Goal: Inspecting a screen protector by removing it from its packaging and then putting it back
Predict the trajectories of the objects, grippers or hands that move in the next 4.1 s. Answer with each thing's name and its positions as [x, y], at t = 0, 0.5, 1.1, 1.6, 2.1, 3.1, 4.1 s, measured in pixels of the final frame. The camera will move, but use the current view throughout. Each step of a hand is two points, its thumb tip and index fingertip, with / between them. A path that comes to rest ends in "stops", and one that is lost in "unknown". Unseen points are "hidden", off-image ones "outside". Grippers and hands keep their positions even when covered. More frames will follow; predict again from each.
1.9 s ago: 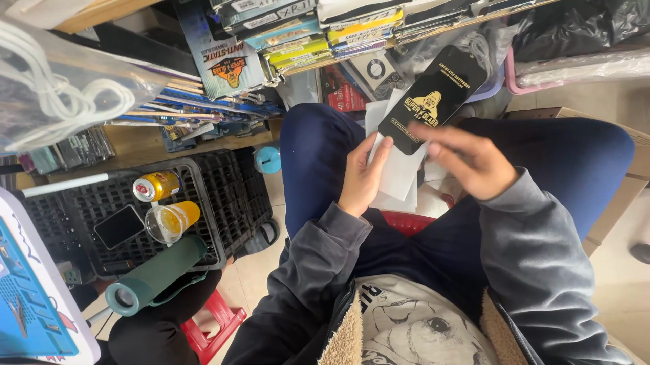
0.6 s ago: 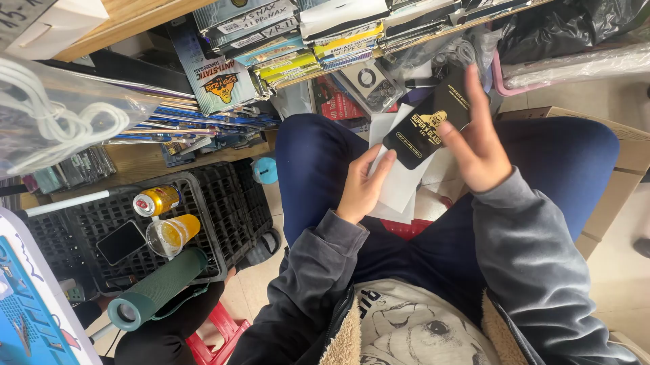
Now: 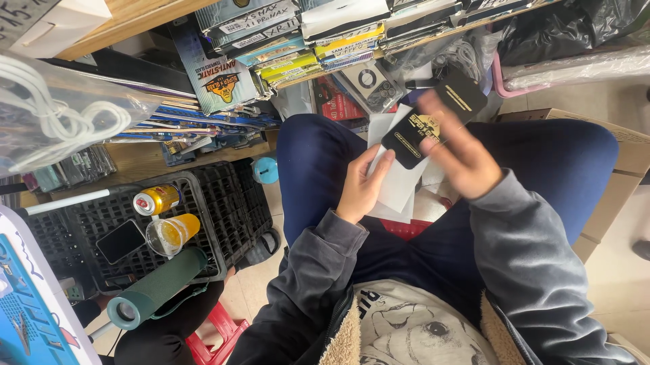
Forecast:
black screen protector with gold logo: [434, 119] [425, 119] [421, 118] [418, 118] [408, 112] [430, 129] [427, 125]
translucent white sleeve: [399, 173] [394, 174] [388, 178] [386, 176] [382, 173] [395, 178] [394, 178]
left hand: [395, 152]/[402, 159] [385, 153]/[390, 151] [381, 150]/[391, 148] [378, 149]/[388, 145] [371, 145]/[384, 141] [387, 156]/[398, 152] [385, 154]/[396, 154]
right hand: [425, 143]/[426, 103] [424, 145]/[421, 109] [415, 174]/[395, 144] [414, 176]/[393, 145] [412, 181]/[389, 160] [439, 141]/[434, 101] [427, 153]/[420, 115]

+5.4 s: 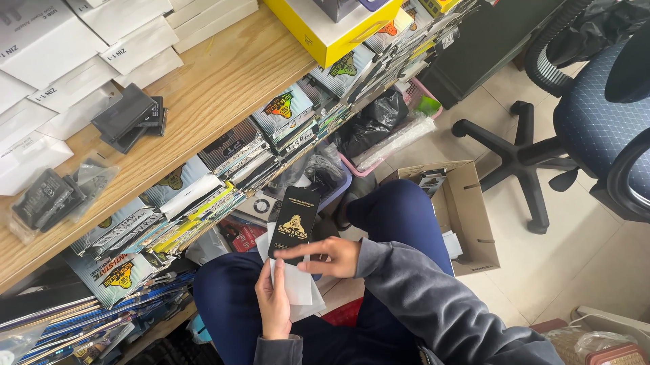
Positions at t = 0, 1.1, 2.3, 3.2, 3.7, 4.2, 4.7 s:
black screen protector with gold logo: [295, 225] [292, 223] [278, 224] [299, 223] [306, 218] [310, 229] [320, 194]
bunch of white protector sleeves: [288, 276] [289, 276] [284, 277] [290, 272] [287, 270] [282, 266] [284, 257]
left hand: [279, 261]/[289, 261] [278, 260]/[288, 250] [269, 260]/[282, 261] [289, 262]/[296, 257] [285, 261]/[296, 259] [280, 260]/[288, 277] [291, 261]/[303, 260]
right hand: [301, 264]/[279, 249] [304, 265]/[281, 251] [300, 274]/[277, 261] [295, 254]/[278, 239] [316, 211]/[313, 190] [317, 214]/[321, 215] [335, 190]/[330, 174]

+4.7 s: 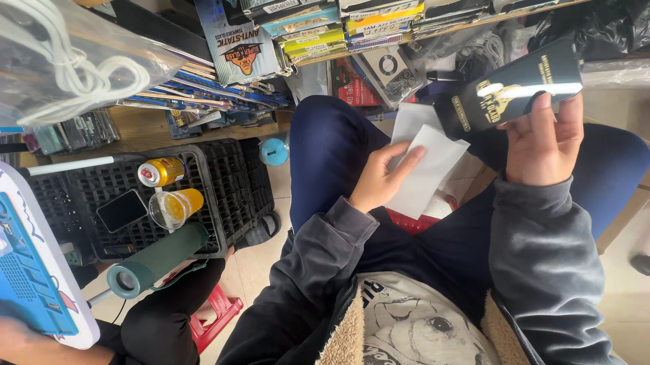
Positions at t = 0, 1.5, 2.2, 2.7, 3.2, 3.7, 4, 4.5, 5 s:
translucent white sleeve: [425, 170] [466, 149] [555, 127] [549, 194] [547, 223] [583, 236] [558, 228] hidden hidden
bunch of white protector sleeves: [412, 142] [411, 126] [415, 129] [411, 151] [411, 151] [412, 150] [412, 152] [412, 159] [426, 159]
left hand: [421, 151]/[428, 157] [352, 120]/[406, 102] [353, 122]/[401, 99] [382, 135]/[410, 117] [385, 133]/[412, 123] [386, 133]/[412, 123] [386, 133]/[413, 124] [404, 149]/[412, 126] [418, 154]/[416, 125]
right hand: [540, 98]/[549, 70] [517, 103]/[508, 106] [598, 105]/[592, 86] unknown

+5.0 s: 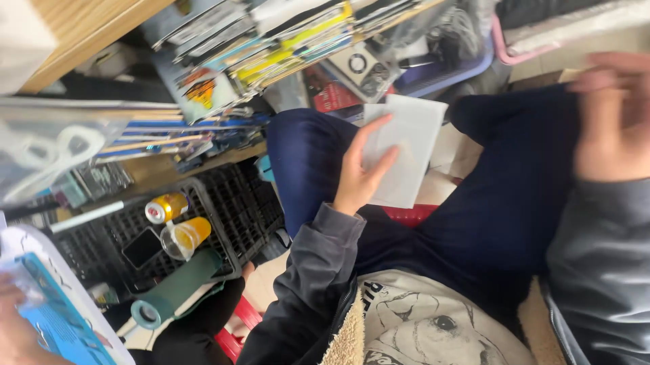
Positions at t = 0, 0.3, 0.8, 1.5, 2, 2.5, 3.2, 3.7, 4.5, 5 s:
bunch of white protector sleeves: [404, 151] [393, 153] [398, 155] [409, 155] [409, 156] [408, 156] [392, 152] [395, 161] stops
black screen protector with gold logo: hidden hidden hidden [444, 104] [453, 103] [455, 99] [471, 78] [426, 105] stops
left hand: [395, 148]/[388, 119] [388, 152]/[380, 119] [388, 149]/[389, 165] [395, 155]/[392, 169] [394, 154]/[383, 171] [393, 152]/[401, 156] [382, 144]/[396, 141] [384, 146]/[392, 157] stops
right hand: [604, 75]/[591, 65] [418, 113]/[413, 97] [434, 106]/[430, 120] [463, 87]/[464, 96] [474, 80]/[482, 88] [463, 85]/[460, 69] [500, 67]/[493, 60] [434, 100]/[448, 52] [407, 133]/[392, 109] [428, 114]/[429, 67]

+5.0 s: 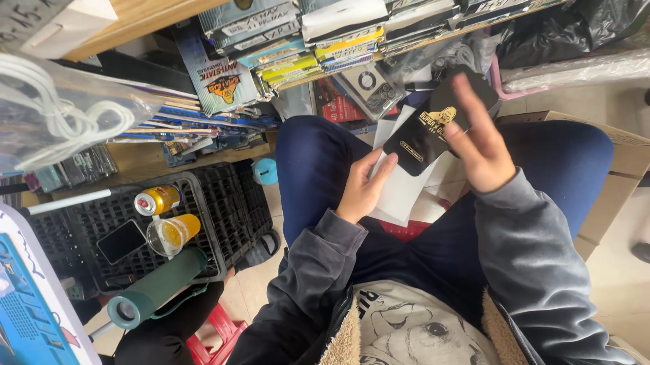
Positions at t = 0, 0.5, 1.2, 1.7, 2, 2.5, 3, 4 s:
black screen protector with gold logo: [440, 121] [430, 119] [426, 111] [422, 107] [420, 106] [436, 119] [442, 124] [437, 122]
left hand: [392, 159]/[399, 166] [391, 155]/[399, 161] [388, 151]/[396, 161] [383, 149]/[393, 158] [383, 148]/[393, 152] [394, 154]/[403, 161] [394, 160]/[403, 165] [389, 160]/[399, 162]
right hand: [444, 132]/[449, 90] [446, 130]/[455, 88] [430, 147]/[421, 119] [431, 148]/[411, 136] [413, 168]/[394, 148] [414, 165]/[402, 131] [411, 175]/[394, 148] [411, 166]/[396, 135]

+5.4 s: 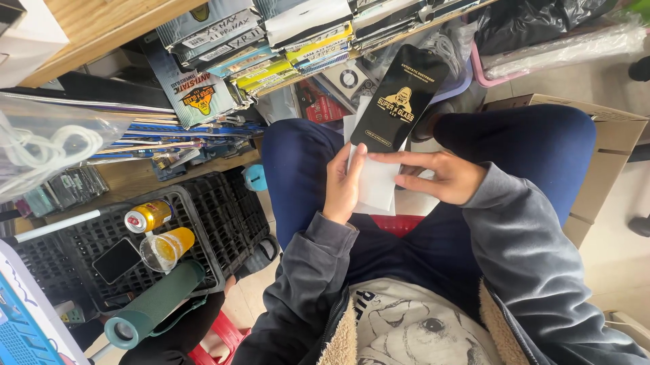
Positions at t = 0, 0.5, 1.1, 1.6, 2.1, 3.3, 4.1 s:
black screen protector with gold logo: [399, 102] [410, 111] [418, 116] [418, 116] [418, 113] [405, 110] [399, 108]
left hand: [367, 147]/[377, 141] [373, 150]/[381, 161] [375, 154]/[381, 164] [377, 156]/[386, 160] [376, 156]/[385, 156] [371, 149]/[379, 160] [368, 147]/[379, 153]
right hand: [391, 175]/[369, 151] [397, 159]/[383, 124] [399, 165]/[380, 135] [393, 166]/[377, 136] [406, 146]/[398, 107] [414, 136]/[411, 98] [438, 114]/[449, 70]

